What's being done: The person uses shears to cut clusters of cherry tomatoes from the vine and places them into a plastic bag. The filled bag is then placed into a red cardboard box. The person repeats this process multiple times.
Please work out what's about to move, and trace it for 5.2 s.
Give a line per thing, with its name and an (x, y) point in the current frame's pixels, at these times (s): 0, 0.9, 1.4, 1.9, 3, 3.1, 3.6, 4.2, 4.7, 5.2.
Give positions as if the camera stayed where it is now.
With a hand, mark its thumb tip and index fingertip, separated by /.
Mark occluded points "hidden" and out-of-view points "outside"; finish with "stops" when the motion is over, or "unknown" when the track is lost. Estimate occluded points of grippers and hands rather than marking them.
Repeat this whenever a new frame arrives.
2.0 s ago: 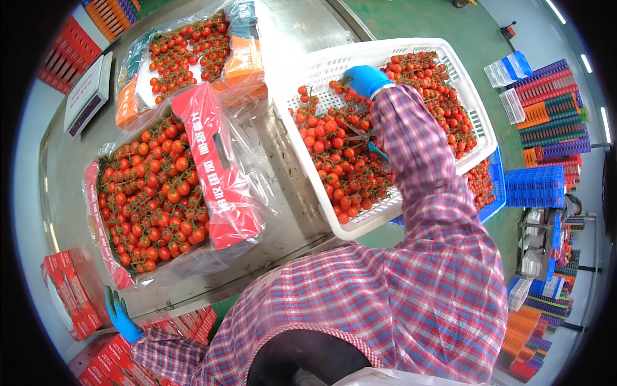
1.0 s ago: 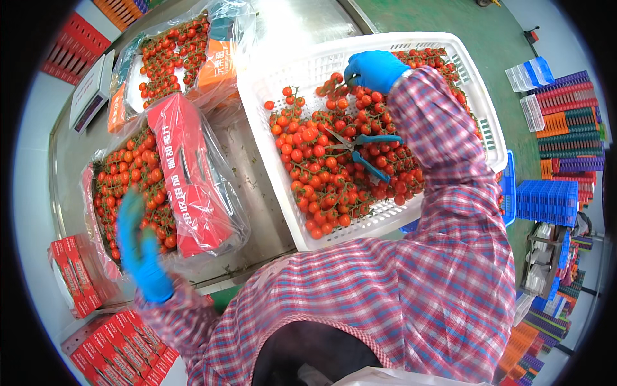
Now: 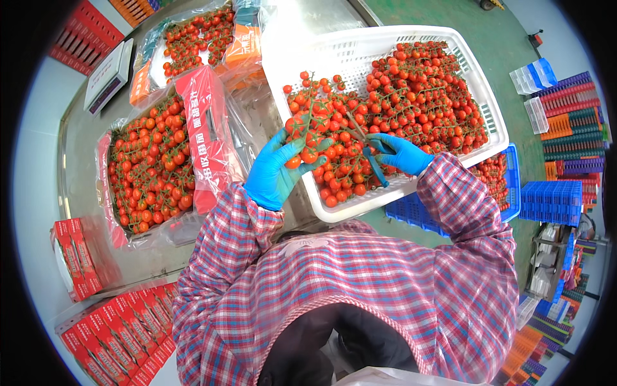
blue-handled shears: (366, 145) (377, 120) (382, 125) (382, 125) (382, 125) (382, 125) (382, 125) (386, 128) (439, 188) (423, 185)
cherry tomato cluster: (308, 130) (334, 136) (270, 150) (162, 169) hidden hidden hidden hidden hidden hidden
left hand: (297, 141)/(304, 117) (330, 131)/(323, 116) (198, 183)/(188, 158) (155, 195)/(156, 186) (180, 164)/(166, 141) (190, 166)/(173, 138) (185, 167)/(179, 142) (337, 127)/(346, 117) (326, 136)/(330, 127) (322, 142)/(327, 137)
right hand: (378, 157)/(368, 138) (376, 138)/(378, 110) (261, 140)/(250, 131) (175, 170)/(164, 153) (187, 150)/(190, 147) (189, 153)/(187, 147) (390, 90)/(394, 81) (408, 138)/(401, 129) (461, 214)/(440, 201) (437, 224)/(403, 196)

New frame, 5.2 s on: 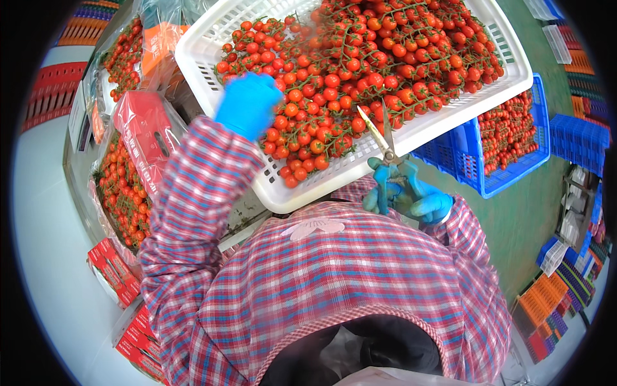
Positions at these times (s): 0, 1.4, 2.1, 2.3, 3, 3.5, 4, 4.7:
blue-handled shears: (389, 161) (375, 118) (386, 72) (379, 69) (379, 66) (382, 74) stops
cherry tomato cluster: (285, 95) (277, 83) (266, 90) hidden hidden hidden hidden hidden
left hand: (271, 112)/(276, 104) (270, 124)/(251, 59) (241, 101)/(254, 91) (258, 115)/(264, 106) (263, 96)/(265, 89) (283, 140)/(297, 127) (248, 84)/(246, 78) (264, 123)/(273, 119)
right hand: (417, 212)/(374, 169) (397, 160)/(384, 108) (391, 111)/(385, 62) (388, 111)/(382, 62) (388, 109)/(383, 59) (384, 111)/(376, 64) stops

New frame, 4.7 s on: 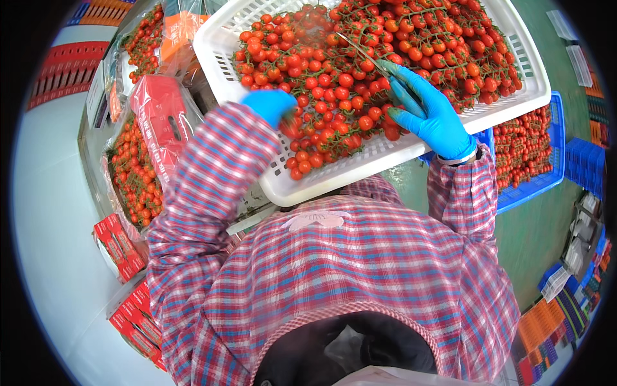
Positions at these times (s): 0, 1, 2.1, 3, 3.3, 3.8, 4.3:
blue-handled shears: (388, 74) (386, 72) (359, 89) (374, 64) stops
cherry tomato cluster: (292, 122) (263, 84) (264, 101) (294, 115) (299, 113) (277, 86) (295, 84)
left hand: (276, 116)/(285, 113) (244, 67)/(267, 49) (218, 60)/(277, 39) (261, 99)/(299, 93) (256, 89)/(302, 91) (268, 103)/(270, 73) (282, 84)/(275, 69)
right hand: (395, 112)/(390, 65) (395, 114)/(391, 65) (382, 115)/(364, 74) (383, 96)/(377, 54) (384, 96)/(378, 55) (388, 94)/(381, 51) (386, 91)/(379, 52)

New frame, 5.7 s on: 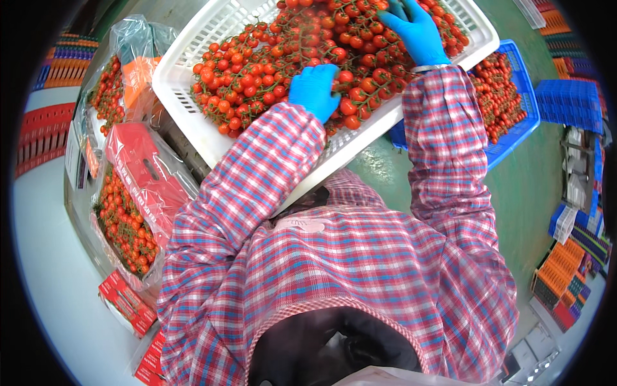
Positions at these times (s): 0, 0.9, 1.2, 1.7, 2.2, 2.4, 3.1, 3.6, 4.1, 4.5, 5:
blue-handled shears: (393, 6) (290, 85) (290, 85) (290, 85) (290, 85) (290, 85) (290, 85) (278, 76) (305, 54) (290, 137) (319, 67)
cherry tomato cluster: (347, 98) (228, 157) (251, 156) (130, 249) (117, 228) (114, 233) hidden hidden hidden hidden hidden
cherry tomato cluster: hidden hidden hidden hidden hidden hidden (362, 102) (272, 154) (218, 160) (208, 145) (230, 157)
left hand: (335, 94)/(329, 72) (193, 163)/(201, 129) (179, 238)/(162, 217) (111, 229)/(105, 229) (111, 230)/(109, 222) (108, 234)/(101, 225) (114, 225)/(103, 212) (261, 183)/(278, 143) (218, 195)/(224, 146) (212, 177)/(211, 134) (217, 163)/(223, 130)
right hand: (381, 17)/outside (249, 139)/(226, 92) (221, 144)/(216, 137) (114, 258)/(110, 228) (120, 237)/(106, 226) (121, 245)/(106, 228) (388, 94)/(368, 82) (279, 102)/(264, 80) (329, 80)/(306, 46) (301, 170)/(282, 131) (323, 91)/(306, 56)

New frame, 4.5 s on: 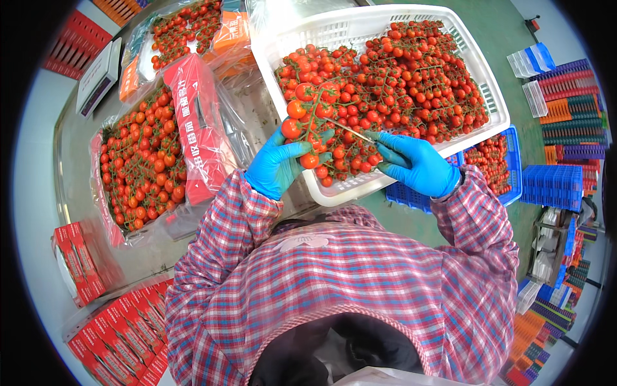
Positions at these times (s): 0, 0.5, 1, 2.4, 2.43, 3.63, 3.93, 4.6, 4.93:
blue-handled shears: (374, 143) (401, 103) (392, 105) (392, 105) (392, 105) (392, 105) (392, 105) (395, 104) (392, 117)
cherry tomato cluster: (309, 118) (318, 138) (210, 161) hidden hidden hidden hidden hidden hidden
left hand: (306, 145)/(311, 111) (309, 137)/(316, 115) (135, 178)/(130, 161) (138, 128)/(127, 108) (139, 128)/(128, 108) (188, 357)/(184, 344) (188, 339)/(184, 328) (360, 147)/(358, 130) (348, 116)/(349, 113)
right hand: (383, 168)/(375, 135) (399, 121)/(397, 92) (194, 152)/(189, 131) (140, 107)/(135, 99) (138, 103)/(132, 95) (295, 252)/(271, 248) (284, 279)/(266, 269) (408, 131)/(409, 109) (404, 118)/(391, 100)

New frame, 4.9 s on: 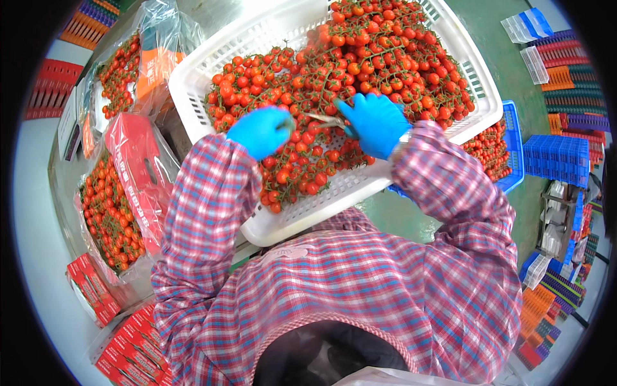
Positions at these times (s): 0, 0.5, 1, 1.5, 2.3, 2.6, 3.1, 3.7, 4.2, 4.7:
blue-handled shears: (341, 123) (391, 107) (375, 121) (373, 127) (366, 84) stops
cherry tomato cluster: (299, 130) (316, 100) (308, 114) (312, 139) hidden hidden hidden hidden hidden hidden
cherry tomato cluster: hidden hidden hidden hidden (337, 153) (360, 144) (286, 142) (173, 228) (181, 256) (149, 205)
left hand: (286, 134)/(288, 128) (317, 99)/(320, 82) (286, 109)/(302, 88) (305, 124)/(305, 103) (305, 161)/(313, 150) (343, 160)/(353, 131) (273, 149)/(309, 115) (161, 259)/(151, 236) (117, 230)/(111, 216) (110, 235)/(104, 219)
right hand: (355, 123)/(338, 102) (397, 142)/(387, 98) (389, 145)/(368, 113) (384, 139)/(363, 120) (383, 112)/(376, 106) (391, 130)/(383, 120) (372, 153)/(357, 137) (172, 255)/(165, 210) (154, 272)/(159, 220) (127, 216)/(131, 178)

